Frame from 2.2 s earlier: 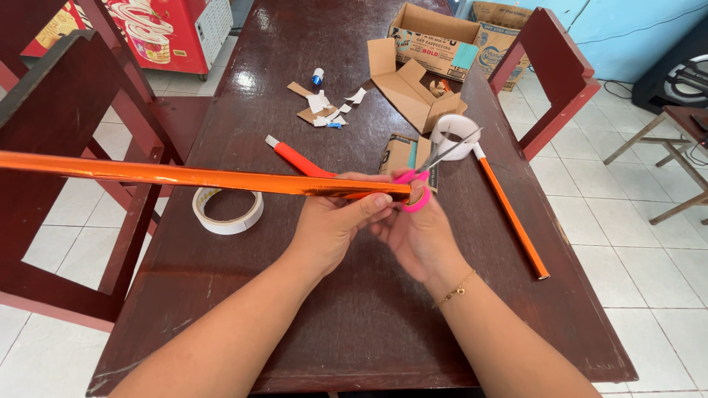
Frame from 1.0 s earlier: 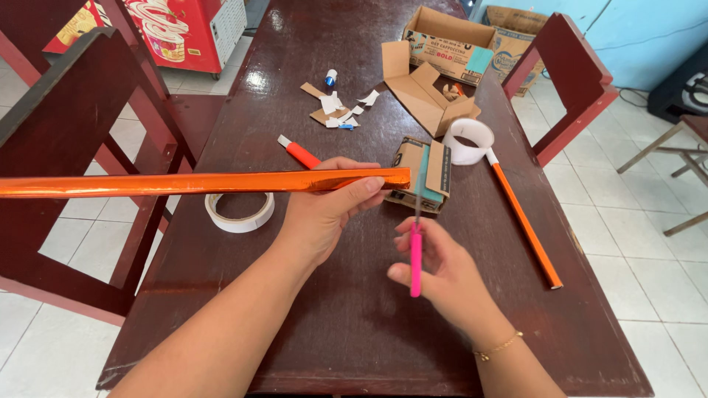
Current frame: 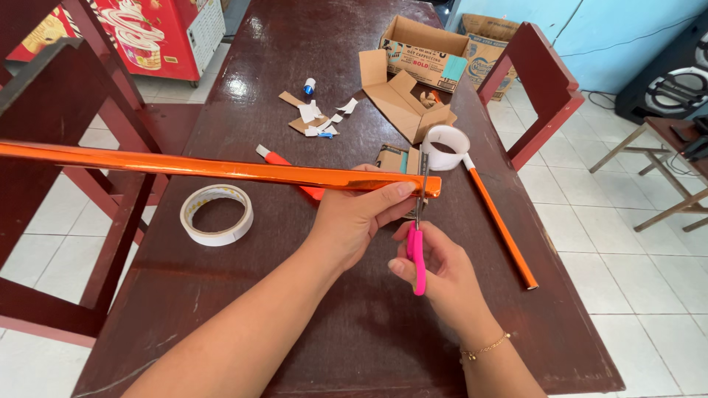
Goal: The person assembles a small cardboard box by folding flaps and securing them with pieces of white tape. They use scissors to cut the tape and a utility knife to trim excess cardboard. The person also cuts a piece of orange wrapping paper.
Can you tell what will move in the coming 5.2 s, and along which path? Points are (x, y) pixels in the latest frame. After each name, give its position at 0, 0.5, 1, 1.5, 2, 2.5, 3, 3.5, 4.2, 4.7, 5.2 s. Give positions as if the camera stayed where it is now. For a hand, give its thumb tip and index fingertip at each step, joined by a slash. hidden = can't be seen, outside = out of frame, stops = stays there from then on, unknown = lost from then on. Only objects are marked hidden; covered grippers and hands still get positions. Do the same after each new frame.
long orange wrapping paper roll: (210, 168) (233, 167) (237, 176) (235, 179) (236, 180) (239, 183) (240, 185) (241, 185) (247, 187) (236, 174) (252, 192)
pink-handled scissors: (418, 227) (434, 221) (429, 217) (427, 217) (428, 218) (428, 220) (429, 220) (429, 220) (434, 221) (427, 222) (497, 200)
left hand: (400, 184)/(395, 177) (419, 185)/(417, 173) (413, 180)/(409, 171) (412, 182)/(410, 172) (412, 183)/(412, 173) (414, 186)/(413, 175) (414, 189)/(415, 176) (415, 193)/(415, 180) (421, 201)/(418, 189) (424, 208)/(425, 203) (418, 203)/(417, 194)
right hand: (390, 265)/(396, 239) (406, 257)/(413, 237) (406, 251)/(412, 236) (403, 252)/(409, 235) (407, 248)/(416, 244) (405, 248)/(415, 243) (407, 248)/(415, 245) (407, 248)/(416, 245) (408, 248)/(412, 244) (410, 247)/(409, 249) (449, 212)/(462, 196)

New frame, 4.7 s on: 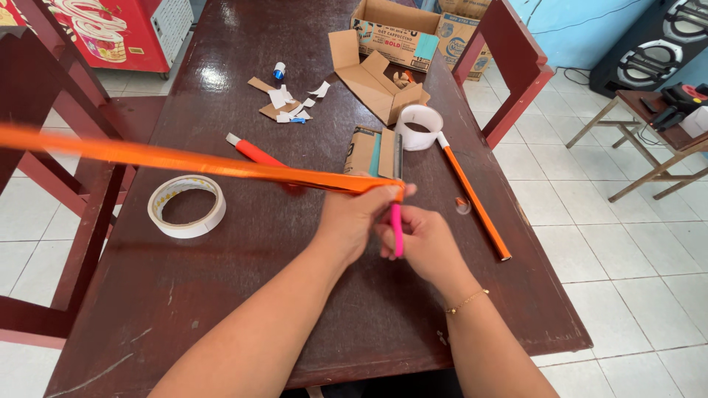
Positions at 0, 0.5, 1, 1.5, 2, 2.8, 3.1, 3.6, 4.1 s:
long orange wrapping paper roll: (194, 163) (211, 180) (209, 168) (210, 181) (195, 180) (189, 187) (192, 190) (193, 191) (195, 183)
pink-handled scissors: (396, 203) (462, 177) (463, 176) (394, 206) (389, 203) (392, 202) (393, 203) (393, 204) (398, 205)
left hand: (392, 189)/(392, 184) (386, 184)/(385, 175) (394, 192)/(393, 181) (363, 165)/(364, 158) (363, 165)/(367, 159) (368, 168)/(369, 159) (370, 168)/(370, 160) (371, 170)/(374, 162) (377, 177)/(382, 166)
right hand: (380, 229)/(380, 231) (416, 192)/(429, 175) (423, 192)/(433, 170) (375, 238)/(385, 214) (366, 238)/(378, 223) (371, 234)/(382, 227) stops

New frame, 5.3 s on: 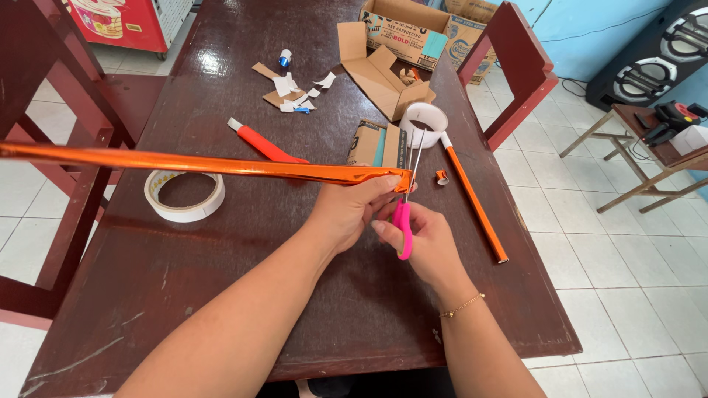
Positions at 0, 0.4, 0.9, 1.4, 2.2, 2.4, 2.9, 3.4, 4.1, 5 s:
long orange wrapping paper roll: (205, 165) (211, 165) (211, 168) (219, 113) (344, 116) (345, 125) stops
pink-handled scissors: (406, 200) (405, 199) (415, 201) (428, 211) (393, 163) (371, 158) (402, 180) hidden hidden (432, 211)
left hand: (388, 179)/(396, 170) (390, 182)/(397, 172) (364, 164)/(370, 158) (369, 180)/(375, 180) (393, 185)/(370, 148) (392, 197)/(387, 189) (418, 233)/(393, 184) (397, 239)/(394, 237) (383, 224)/(383, 250) (377, 217)/(381, 244)
right hand: (379, 228)/(382, 226) (384, 223)/(382, 223) (392, 228)/(393, 212) (419, 240)/(452, 229) (371, 188)/(389, 187) (358, 184)/(366, 184) (404, 169)/(400, 181) (369, 209)/(362, 197) (360, 211)/(366, 200) (359, 211)/(360, 198)

